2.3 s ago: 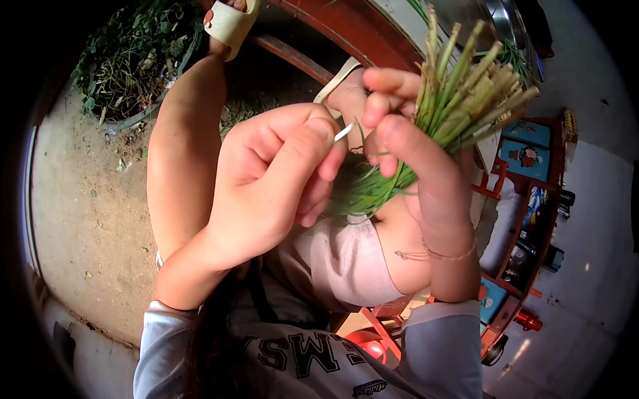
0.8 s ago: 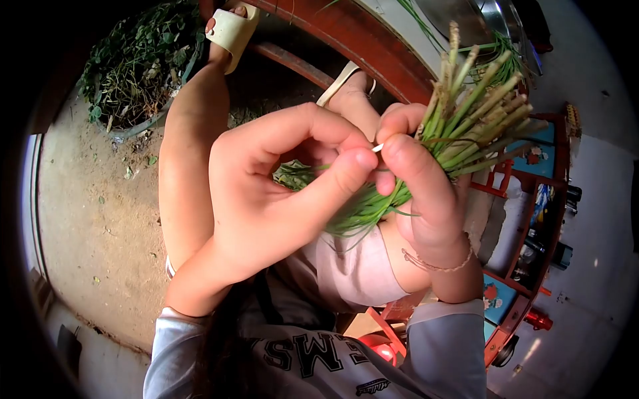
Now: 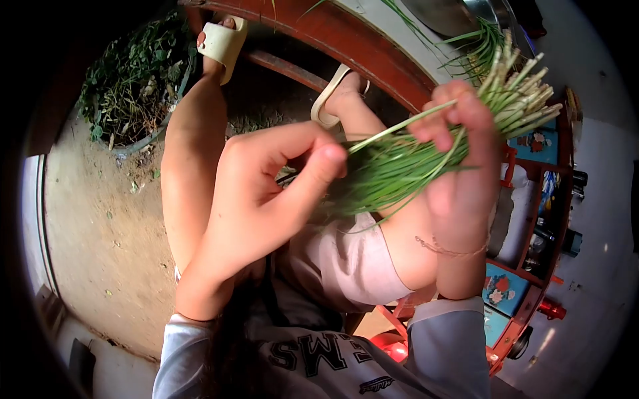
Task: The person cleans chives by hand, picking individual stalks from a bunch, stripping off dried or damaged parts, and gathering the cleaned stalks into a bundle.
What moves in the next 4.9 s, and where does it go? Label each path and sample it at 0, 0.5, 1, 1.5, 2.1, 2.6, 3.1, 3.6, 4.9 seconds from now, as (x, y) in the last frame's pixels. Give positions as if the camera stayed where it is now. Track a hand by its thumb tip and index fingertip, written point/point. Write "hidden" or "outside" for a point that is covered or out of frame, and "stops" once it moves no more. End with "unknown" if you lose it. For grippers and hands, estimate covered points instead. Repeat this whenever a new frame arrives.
large bunch of chives: (454, 142) (472, 145) (452, 124) (430, 120) (340, 124) (316, 127) (278, 149) (226, 178) (273, 149)
small bundle of cleaned chives: (364, 143) (377, 114) (309, 25) (192, 57) (178, 70) (133, 205) (132, 228) (131, 224) (126, 235)
left hand: (341, 149)/(334, 166) (218, 69)/(229, 49) outside unknown
right hand: (463, 97)/(446, 105) (492, 95)/(487, 101) (455, 74)/(435, 61) (414, 79)/(398, 74) (305, 128)/(266, 114) (285, 108)/(283, 111) (244, 142)/(252, 125) (209, 193)/(218, 192) (238, 146)/(239, 140)

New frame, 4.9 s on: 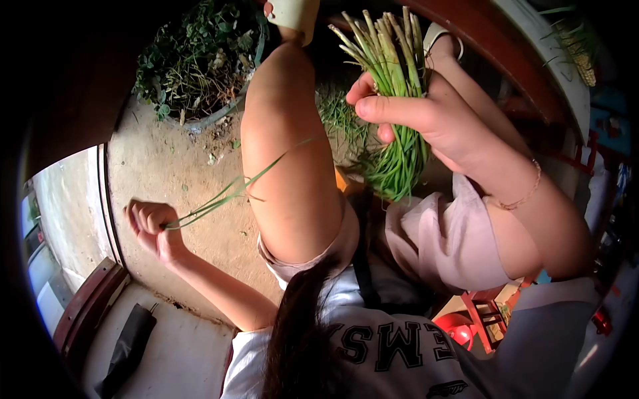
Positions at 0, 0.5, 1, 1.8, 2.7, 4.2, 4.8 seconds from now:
large bunch of chives: (403, 112) (580, 119) (585, 72) (540, 94) (547, 90) (550, 91) (552, 94)
small bundle of cleaned chives: (205, 209) (347, 336) (490, 74) (377, 30) (394, 64) (393, 83) (395, 81)
single chive stalk: hidden hidden hidden (471, 41) (480, 70) (490, 76) (486, 83)

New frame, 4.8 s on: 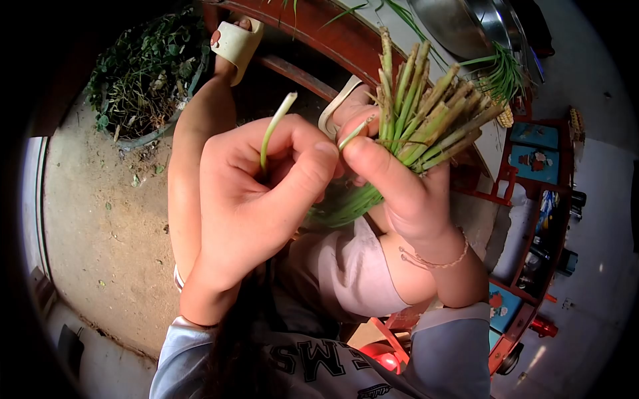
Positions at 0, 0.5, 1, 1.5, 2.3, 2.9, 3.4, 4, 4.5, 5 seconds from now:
large bunch of chives: (407, 148) (422, 134) (425, 143) (428, 160) (392, 158) (311, 171) (278, 188) (252, 194) (286, 188) (387, 165)
small bundle of cleaned chives: (266, 148) (260, 139) (305, 158) (260, 142) (160, 181) (130, 225) (130, 225) (133, 223) (128, 230) (227, 88)
left hand: (329, 146)/(335, 172) (323, 135)/(331, 164) (355, 159)/(365, 186) (233, 78)/(309, 94) (103, 108)/(92, 136) (68, 191)/(74, 226) (72, 192)/(78, 223) (73, 191)/(78, 220) (63, 200)/(69, 225) (333, 107)/(325, 92)
right hand: (351, 151)/(349, 143) (407, 101)/(405, 116) (372, 140)/(366, 127) (417, 106)/(405, 104) (377, 116)/(366, 118) (277, 164)/(280, 157) (250, 196)/(251, 189) (237, 210)/(235, 199) (256, 194)/(262, 183) (339, 186)/(338, 150)

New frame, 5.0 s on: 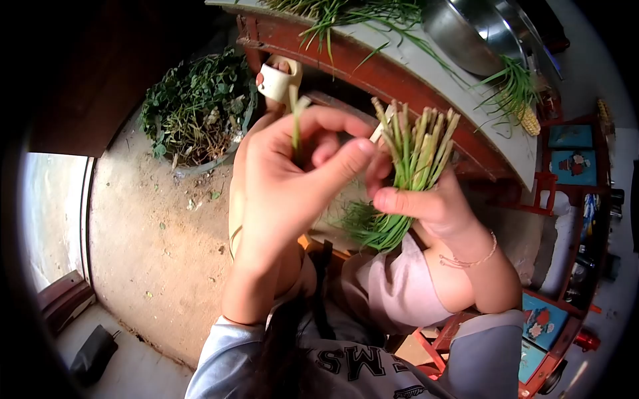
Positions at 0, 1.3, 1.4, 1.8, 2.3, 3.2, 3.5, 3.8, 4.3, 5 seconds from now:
large bunch of chives: (411, 182) (422, 166) (420, 167) (438, 156) (448, 155) (405, 157) (407, 158) (419, 151) (431, 147) (425, 154)
small bundle of cleaned chives: (297, 135) (309, 150) (320, 161) (325, 167) (312, 170) (310, 174) (317, 179) (314, 180) (311, 165) (319, 179)
single chive stalk: hidden (379, 146) (380, 155) (385, 157) (369, 159) (364, 157) (366, 164) (364, 164) (357, 150) (377, 158)
left hand: (368, 145)/(362, 134) (379, 152)/(373, 135) (383, 165)/(377, 153) (378, 167)/(375, 169) (361, 168)/(354, 175) (358, 164)/(358, 175) (357, 169)/(364, 179) (354, 170)/(362, 185) (342, 154)/(358, 174) (364, 166)/(371, 175)
right hand: (378, 199)/(376, 173) (395, 168)/(391, 159) (394, 166)/(389, 160) (419, 141)/(415, 142) (444, 122)/(440, 123) (373, 152)/(372, 146) (377, 152)/(378, 148) (395, 137)/(394, 137) (407, 126)/(399, 124) (399, 146)/(394, 138)

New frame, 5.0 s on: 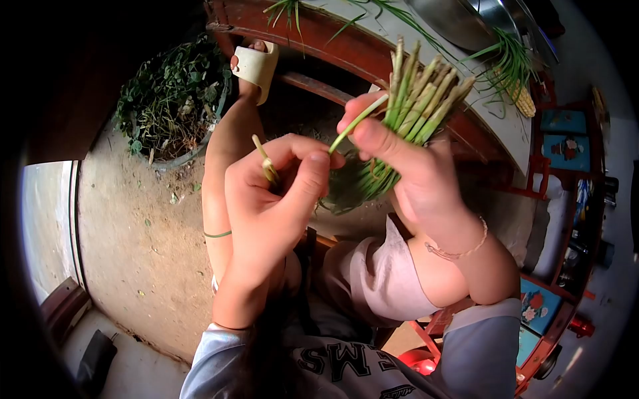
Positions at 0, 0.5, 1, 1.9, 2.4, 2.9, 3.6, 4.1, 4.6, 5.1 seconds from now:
large bunch of chives: (399, 135) (390, 150) (407, 142) (407, 134) (411, 143) (336, 162) (308, 185) (326, 185) (336, 190) (371, 167)
small bundle of cleaned chives: (270, 172) (279, 175) (272, 167) (247, 154) (182, 201) (181, 213) (151, 218) (148, 237) (151, 224) (158, 218)
left hand: (323, 153)/(334, 163) (312, 149)/(324, 187) (307, 146)/(324, 186) (235, 112)/(300, 125) (99, 153)/(104, 163) (106, 179)/(107, 190) (103, 201)/(123, 182) (112, 205)/(157, 208) (147, 201)/(187, 222) (157, 196)/(195, 219)
right hand: (362, 126)/(358, 116) (343, 143)/(340, 144) (368, 123)/(362, 122) (378, 103)/(364, 108) (401, 92)/(386, 92) (309, 184)/(312, 168) (282, 189)/(285, 181) (334, 165)/(338, 149) (342, 168)/(349, 160) (392, 112)/(391, 105)

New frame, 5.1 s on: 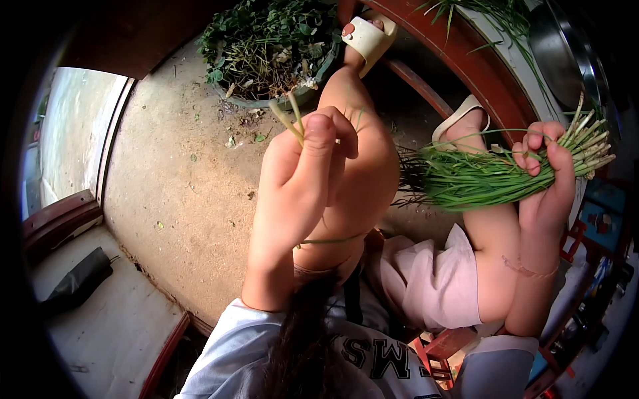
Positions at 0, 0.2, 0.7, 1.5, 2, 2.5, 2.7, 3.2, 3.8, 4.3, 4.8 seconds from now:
large bunch of chives: (519, 175) (522, 174) (567, 187) (557, 170) (563, 182) (570, 182) (572, 182) (575, 181) (577, 183) (579, 189) (578, 180)
small bundle of cleaned chives: (302, 138) (308, 155) (428, 4) (512, 83) (520, 96) (513, 130) (511, 133) (517, 129) (507, 114) (482, 70) (510, 105)
single chive stalk: hidden hidden hidden (543, 121) (551, 133) (555, 153) (556, 155) (557, 159) (547, 147) (536, 104) (554, 143)
left hand: (319, 111)/(349, 157) (286, 94)/(348, 141) unknown
right hand: (550, 142)/(546, 136) (548, 140)/(546, 132) (569, 163)/(566, 137) (549, 150)/(544, 142) (546, 171)/(546, 162) (554, 171)/(557, 170) (557, 171)/(559, 172) (561, 174)/(559, 168) (587, 157)/(584, 153) (598, 163)/(597, 166) (566, 148)/(566, 142)

